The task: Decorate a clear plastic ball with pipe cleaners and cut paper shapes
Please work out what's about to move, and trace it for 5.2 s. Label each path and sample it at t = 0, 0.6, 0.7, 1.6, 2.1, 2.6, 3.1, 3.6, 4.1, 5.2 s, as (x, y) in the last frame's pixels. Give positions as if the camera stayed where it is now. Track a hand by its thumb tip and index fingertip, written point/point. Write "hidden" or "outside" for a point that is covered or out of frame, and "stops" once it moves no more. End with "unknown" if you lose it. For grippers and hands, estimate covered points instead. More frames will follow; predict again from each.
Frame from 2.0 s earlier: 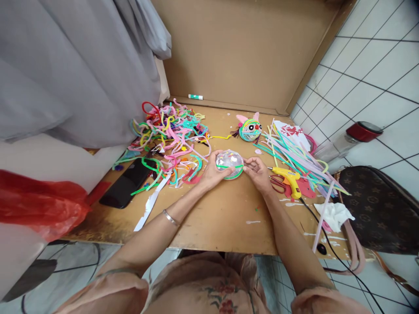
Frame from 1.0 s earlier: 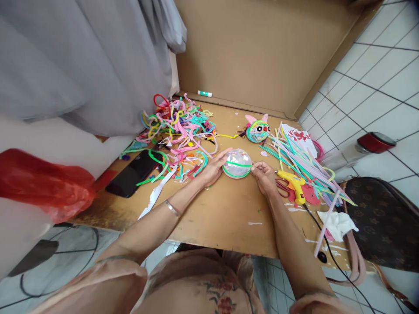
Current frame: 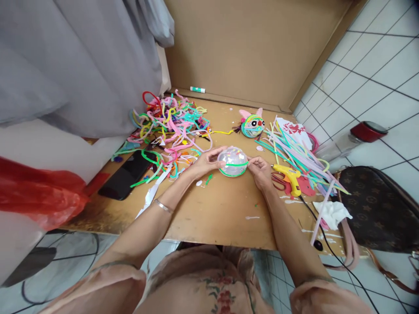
left hand: (227, 164)/(229, 148) (229, 169)/(232, 145) (230, 169)/(231, 145) (236, 169)/(229, 145) (237, 167)/(227, 149) (236, 168)/(227, 149) (233, 167)/(225, 149) (232, 166)/(223, 149) (231, 166)/(222, 149) (234, 167)/(226, 149)
right hand: (245, 162)/(250, 164) (247, 163)/(251, 165) (247, 163)/(250, 165) (242, 165)/(246, 167) (239, 166)/(247, 164) (237, 167)/(249, 162) (236, 166)/(246, 162) (239, 165)/(240, 165) (234, 168)/(239, 167) (236, 169)/(241, 159)

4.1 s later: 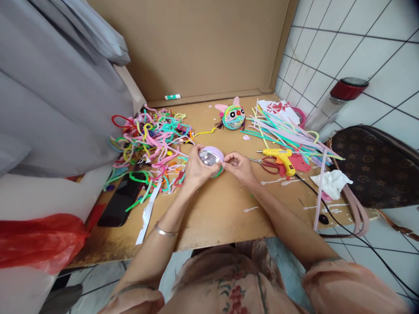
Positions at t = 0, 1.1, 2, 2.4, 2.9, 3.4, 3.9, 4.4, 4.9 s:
clear plastic ball with pipe cleaner trim: (211, 160) (215, 159) (219, 157) (222, 155) stops
left hand: (217, 164)/(204, 149) (221, 164)/(209, 148) (207, 158)/(210, 144) (210, 156)/(212, 145) (208, 156)/(211, 145) (207, 153)/(210, 146) (208, 154)/(210, 146) (200, 152)/(207, 146) (202, 153)/(209, 149)
right hand: (219, 165)/(225, 162) (221, 165)/(225, 154) (230, 158)/(234, 150) (233, 155)/(235, 151) (233, 155)/(236, 150) (233, 156)/(238, 151) stops

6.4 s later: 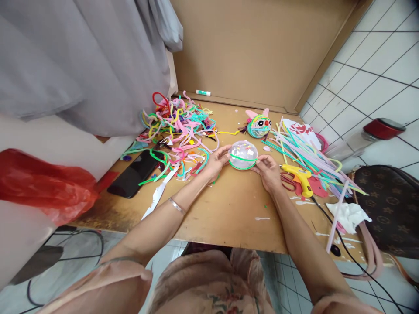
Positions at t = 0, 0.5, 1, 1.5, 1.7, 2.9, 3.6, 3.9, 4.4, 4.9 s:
clear plastic ball with pipe cleaner trim: (243, 155) (243, 155) (243, 154) (242, 154) (244, 154) (248, 154) (253, 157) (251, 155) (250, 157) (242, 157)
left hand: (234, 154)/(233, 148) (234, 154)/(233, 148) (232, 154)/(231, 148) (233, 153)/(231, 148) (233, 151)/(232, 147) (239, 157)/(234, 147) (245, 163)/(238, 151) (242, 161)/(238, 149) (237, 160)/(238, 148) (242, 169)/(230, 147)
right hand: (256, 161)/(259, 161) (256, 161)/(260, 161) (261, 156)/(260, 159) (256, 157)/(259, 160) (258, 158)/(258, 156) (263, 153)/(252, 151) (267, 156)/(257, 151) (266, 158)/(259, 151) (265, 163)/(263, 149) (256, 165)/(257, 153)

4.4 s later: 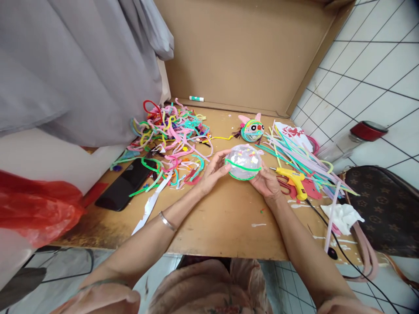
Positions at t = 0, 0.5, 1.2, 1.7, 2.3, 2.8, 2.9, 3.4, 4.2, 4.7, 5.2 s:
clear plastic ball with pipe cleaner trim: (244, 162) (235, 163) (234, 163) (234, 162) (219, 150) (231, 157) (235, 157) stops
left hand: (230, 167)/(231, 154) (235, 175)/(224, 153) (233, 169)/(224, 154) unknown
right hand: (258, 168)/(257, 154) (250, 170)/(250, 158) (255, 165)/(248, 159) (249, 167)/(248, 156) (265, 161)/(266, 172) (252, 165)/(250, 162) (249, 167)/(248, 161) (250, 166)/(248, 163) (250, 164)/(248, 162) (246, 168)/(244, 160) (246, 167)/(242, 161)

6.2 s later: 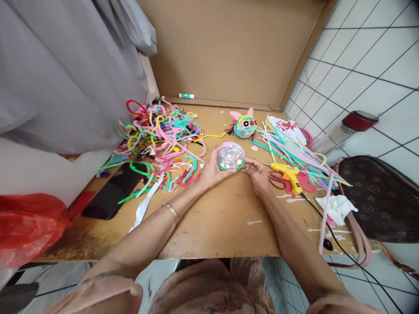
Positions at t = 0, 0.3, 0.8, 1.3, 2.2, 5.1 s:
white paper sheet with red print: (287, 128) (287, 128) (287, 128) (287, 128) (287, 128) (301, 90)
left hand: (236, 171)/(224, 146) (237, 175)/(225, 145) (234, 173)/(223, 147) (236, 173)/(223, 145) (226, 174)/(225, 146) (236, 152)/(229, 133)
right hand: (244, 167)/(242, 161) (244, 165)/(245, 159) (243, 168)/(243, 157) (244, 168)/(244, 155) (252, 162)/(247, 163) (324, 101)/(325, 103)

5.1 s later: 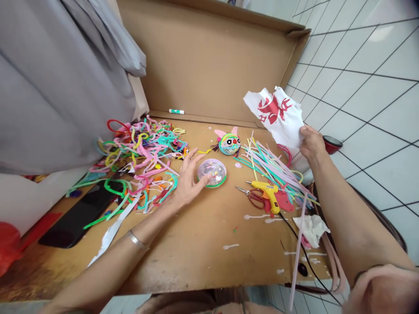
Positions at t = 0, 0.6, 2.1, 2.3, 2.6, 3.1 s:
white paper sheet with red print: (278, 114) (275, 159) (288, 133) (280, 142) (270, 154) (282, 152)
small white paper scrap: hidden hidden (194, 177) (195, 177) (202, 183) (202, 191)
left hand: (211, 174)/(207, 155) (256, 135)/(254, 141) (191, 177)/(188, 170) (190, 179)/(190, 178) (199, 188)/(199, 184) (199, 196)/(200, 193)
right hand: (297, 126)/(297, 128) (305, 138)/(322, 114) (310, 117)/(306, 119) unknown

